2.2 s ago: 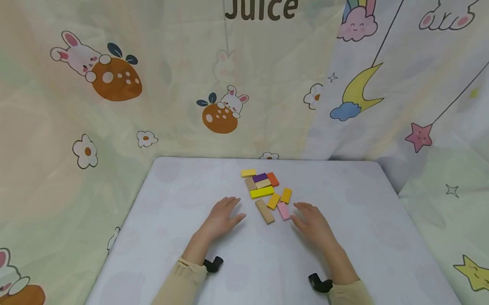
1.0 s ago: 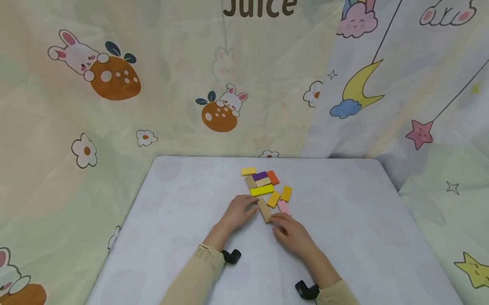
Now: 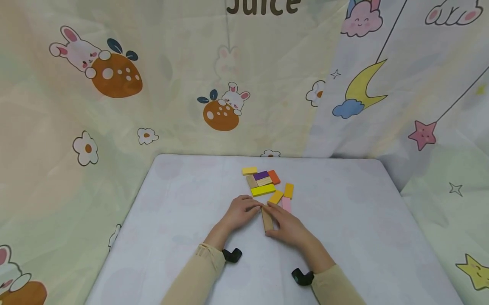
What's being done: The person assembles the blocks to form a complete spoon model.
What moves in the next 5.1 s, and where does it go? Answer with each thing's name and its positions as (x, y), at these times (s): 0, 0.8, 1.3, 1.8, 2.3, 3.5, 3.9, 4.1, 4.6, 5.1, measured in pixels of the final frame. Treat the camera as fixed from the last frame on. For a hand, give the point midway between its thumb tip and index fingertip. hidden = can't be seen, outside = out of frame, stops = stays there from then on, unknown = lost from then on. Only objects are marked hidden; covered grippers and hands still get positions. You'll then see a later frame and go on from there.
long natural wood block: (267, 220) (274, 225) (279, 224) (280, 224) (277, 225) (251, 230) (251, 227) (251, 227) stops
amber yellow block: (276, 197) (276, 197) (276, 197) (276, 197) (270, 197) (251, 205) stops
left hand: (262, 207) (269, 200) (275, 204) (274, 204) (267, 201) (248, 205) stops
right hand: (265, 221) (272, 227) (278, 228) (278, 228) (276, 228) (249, 232) (249, 230) (249, 230) stops

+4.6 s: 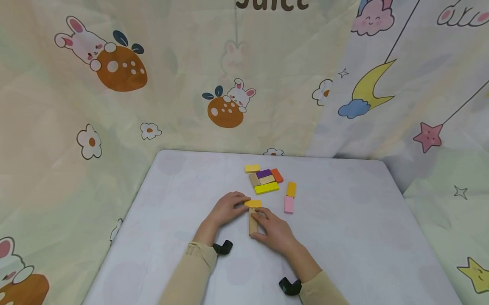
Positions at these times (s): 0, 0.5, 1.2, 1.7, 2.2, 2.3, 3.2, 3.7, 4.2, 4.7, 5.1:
pink block: (289, 204) (289, 204) (288, 204) (288, 204) (288, 206) (288, 206) (283, 211) (265, 226) (256, 239) (254, 244) (254, 244)
right hand: (252, 226) (252, 225) (277, 210) (291, 210) (291, 213) (291, 213) (284, 213) (266, 228) (257, 240) (254, 246) (254, 247)

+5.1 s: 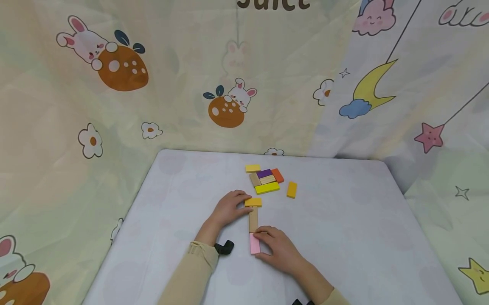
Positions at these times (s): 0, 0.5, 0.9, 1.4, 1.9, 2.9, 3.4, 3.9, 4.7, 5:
right hand: (255, 247) (253, 246) (253, 246) (253, 246) (268, 222) (294, 189) stops

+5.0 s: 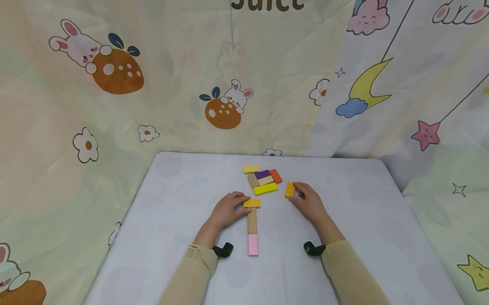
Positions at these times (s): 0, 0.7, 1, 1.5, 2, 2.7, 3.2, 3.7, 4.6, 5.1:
amber yellow block: (290, 191) (284, 202) (273, 218) (261, 251) (256, 262) (255, 269) stops
right hand: (293, 191) (287, 203) (275, 220) (262, 253) (256, 265) (254, 272) (254, 273) (254, 272) (253, 272) (262, 245)

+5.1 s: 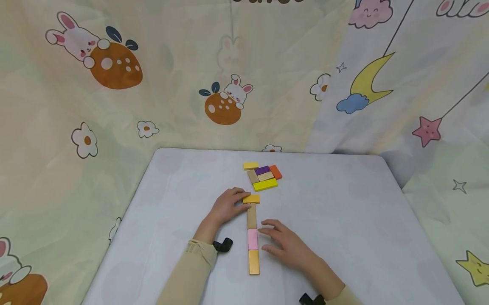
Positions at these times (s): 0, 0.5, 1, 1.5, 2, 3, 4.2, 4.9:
long bright yellow block: (265, 184) (265, 184) (265, 184) (265, 185) (265, 186) (257, 190) (254, 191) (252, 191)
right hand: (261, 241) (278, 192) (276, 185) (276, 185) (274, 185) (266, 190) (261, 192) (262, 190)

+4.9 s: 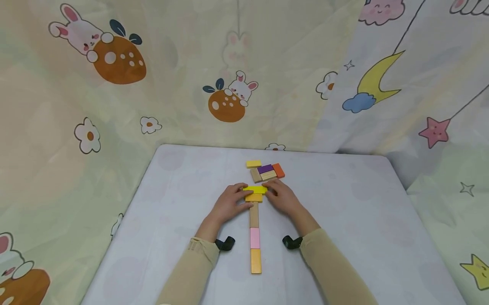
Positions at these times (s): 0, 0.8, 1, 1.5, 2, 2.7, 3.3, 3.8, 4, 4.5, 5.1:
short brown wood block: (255, 175) (255, 175) (255, 175) (255, 175) (255, 175) (258, 175) (258, 175) (260, 174) (261, 176) stops
pale wood block: (268, 175) (266, 176) (265, 177) hidden hidden (287, 169) stops
red-orange block: (279, 170) (280, 169) (285, 168) (290, 168) (294, 166) stops
right hand: (265, 189) (263, 177) (267, 177) (274, 176) (271, 175) (263, 175) (260, 175) (262, 175) (263, 176) (266, 178) (267, 180)

